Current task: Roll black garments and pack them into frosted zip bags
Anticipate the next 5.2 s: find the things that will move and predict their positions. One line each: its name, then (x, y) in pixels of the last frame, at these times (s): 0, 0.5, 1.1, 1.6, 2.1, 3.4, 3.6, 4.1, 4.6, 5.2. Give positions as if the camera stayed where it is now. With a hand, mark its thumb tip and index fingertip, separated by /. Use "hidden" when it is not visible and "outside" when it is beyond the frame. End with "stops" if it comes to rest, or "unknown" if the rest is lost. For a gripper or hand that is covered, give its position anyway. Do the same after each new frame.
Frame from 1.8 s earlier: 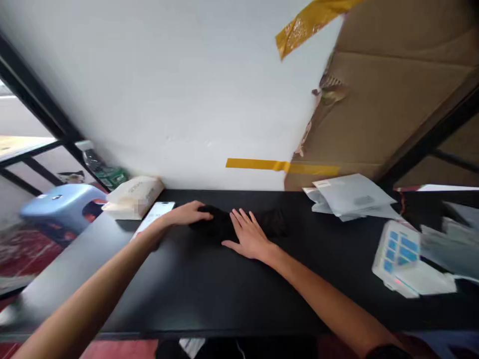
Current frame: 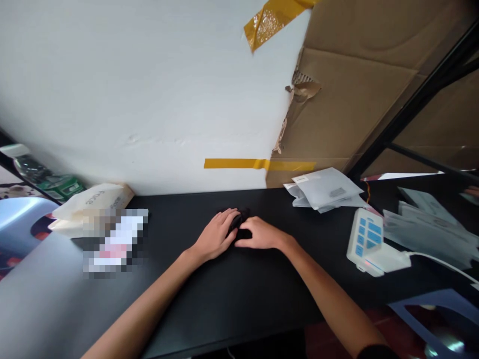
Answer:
black garment: (241, 223) (237, 224) (190, 198) (261, 203) (243, 221) (242, 231) (243, 234) (237, 237) (239, 250) (241, 249)
frosted zip bag: (328, 187) (324, 184) (226, 224) (222, 220) (207, 229) (208, 220) (208, 221) (204, 232) (211, 225) (214, 220)
left hand: (235, 231)/(241, 215) (228, 235)/(239, 216) (188, 203)/(188, 196) (244, 246)/(248, 231) (226, 232)/(227, 234) (224, 227)/(226, 228) (227, 231)/(230, 231) (226, 227)/(229, 223) (230, 233)/(234, 233) (237, 241)/(243, 236)
right hand: (234, 244)/(232, 234) (311, 200)/(301, 191) (214, 267)/(206, 244) (258, 200)/(258, 196) (239, 224)/(236, 216) (240, 226)/(237, 222) (239, 229)/(235, 225) (239, 218)/(235, 228) (236, 223)/(236, 229) (231, 236)/(232, 227)

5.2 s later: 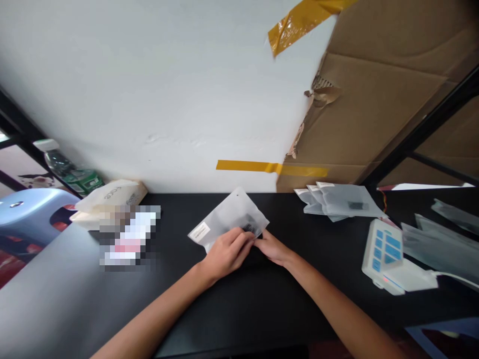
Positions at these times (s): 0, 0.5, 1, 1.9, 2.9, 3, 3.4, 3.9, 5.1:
black garment: (253, 253) (253, 241) hidden hidden hidden hidden hidden hidden (242, 236)
frosted zip bag: (229, 222) (247, 212) (244, 215) (248, 217) (229, 213) (229, 213) (229, 216) (240, 218) (338, 229)
left hand: (249, 245)/(255, 240) (243, 237)/(247, 228) (246, 243)/(252, 241) (245, 242)/(246, 245) (240, 238)/(246, 238) (240, 238)/(247, 236) (236, 237)/(247, 235) (238, 232)/(244, 234) (249, 240)/(250, 244)
right hand: (243, 239)/(243, 230) (252, 236)/(251, 224) (249, 224)/(248, 220) (255, 228)/(255, 223) (247, 240)/(242, 238) (247, 236)/(242, 236) (252, 230)/(245, 233) (273, 212)/(267, 208) (342, 236)/(337, 218)

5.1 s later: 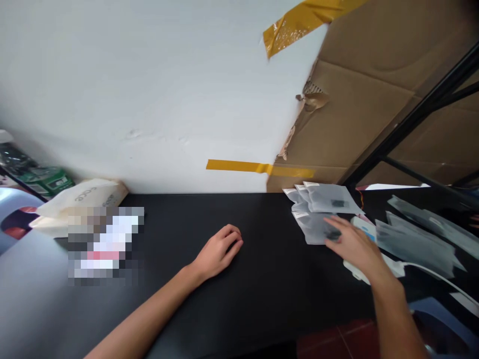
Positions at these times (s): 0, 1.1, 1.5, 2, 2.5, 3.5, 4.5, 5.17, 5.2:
frosted zip bag: (332, 197) (228, 211) (218, 214) (215, 217) (235, 210) (225, 220) (240, 226) (218, 215) (225, 219)
left hand: (240, 242)/(241, 245) (209, 223)/(219, 217) (229, 236)/(233, 230) (235, 234)/(233, 234) (210, 220)/(211, 215) (232, 228)/(230, 236) (226, 219)/(228, 221) (207, 208)/(205, 213) (212, 211)/(210, 216)
right hand: (327, 233)/(322, 216) (253, 222)/(249, 223) (248, 229)/(243, 230) (244, 233)/(237, 230) (259, 223)/(253, 226) (241, 231)/(238, 226) (251, 220)/(249, 212) (250, 220)/(242, 215) (252, 219)/(242, 218)

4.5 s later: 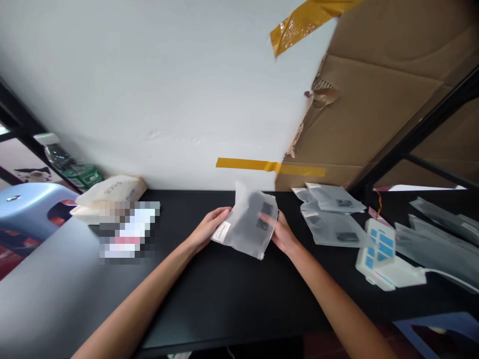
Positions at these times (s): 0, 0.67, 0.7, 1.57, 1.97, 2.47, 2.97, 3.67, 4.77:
black garment: hidden hidden hidden (243, 222) (240, 217) (239, 227) (223, 211) (226, 215) (237, 230)
frosted zip bag: (247, 220) (226, 209) (232, 213) (342, 194) (332, 195) stops
left hand: (233, 213)/(236, 216) (216, 202)/(214, 207) (220, 205)/(218, 210) (242, 240)/(247, 229) (232, 224)/(236, 221) (240, 237)/(237, 219) (192, 200)/(189, 197) (190, 200)/(190, 188) (207, 203)/(209, 197)
right hand: (257, 215)/(257, 208) (256, 215)/(250, 211) (258, 214)/(249, 213) (353, 200)/(364, 209) (281, 210)/(284, 212) (244, 239)/(240, 220) (261, 231)/(252, 226) (265, 218)/(267, 204) (275, 201)/(272, 195)

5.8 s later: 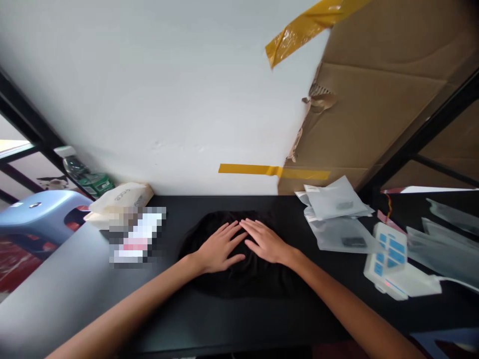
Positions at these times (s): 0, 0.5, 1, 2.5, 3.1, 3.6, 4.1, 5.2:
black garment: (239, 254) (236, 252) (240, 249) (243, 251) (239, 250) (247, 247) (240, 241) (241, 224)
left hand: (244, 259)/(249, 235) (253, 341)/(273, 292) (223, 216)/(217, 212) (218, 264)/(217, 268) (203, 260)/(198, 243) (210, 235)/(208, 242) (228, 240)/(220, 247) (235, 232)/(240, 212)
right hand: (247, 241)/(238, 225) (234, 233)/(228, 219) (263, 211)/(260, 207) (286, 234)/(282, 236) (211, 280)/(211, 241) (212, 273)/(212, 242) (208, 257)/(207, 238) (241, 252)/(236, 225)

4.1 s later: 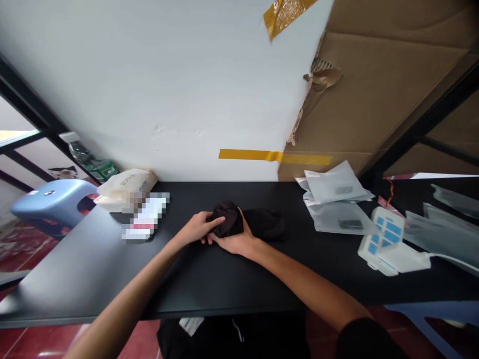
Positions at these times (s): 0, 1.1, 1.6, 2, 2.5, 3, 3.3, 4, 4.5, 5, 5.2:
black garment: (239, 221) (240, 206) (244, 215) (243, 218) (194, 184) (255, 205) (267, 194) (246, 210) (262, 197) stops
frosted zip bag: (337, 183) (337, 183) (337, 183) (331, 181) (240, 203) (233, 209) (237, 209) (239, 238) (244, 223) (236, 212) (233, 215)
left hand: (228, 219)/(221, 227) (234, 213)/(239, 194) (250, 231)/(250, 206) (240, 229)/(250, 209) (186, 190)/(188, 183) (247, 230)/(251, 207) (247, 234)/(245, 225) (251, 250)/(253, 232) (253, 255)/(257, 223) (246, 238)/(249, 226) (242, 233)/(244, 231)
right hand: (209, 235)/(208, 219) (240, 232)/(235, 207) (299, 195)/(296, 180) (316, 191)/(304, 184) (229, 242)/(218, 235) (256, 196)/(254, 194) (271, 191)/(269, 187) (250, 203)/(245, 202) (266, 192)/(266, 188) (273, 190)/(270, 188) (272, 191)/(269, 188)

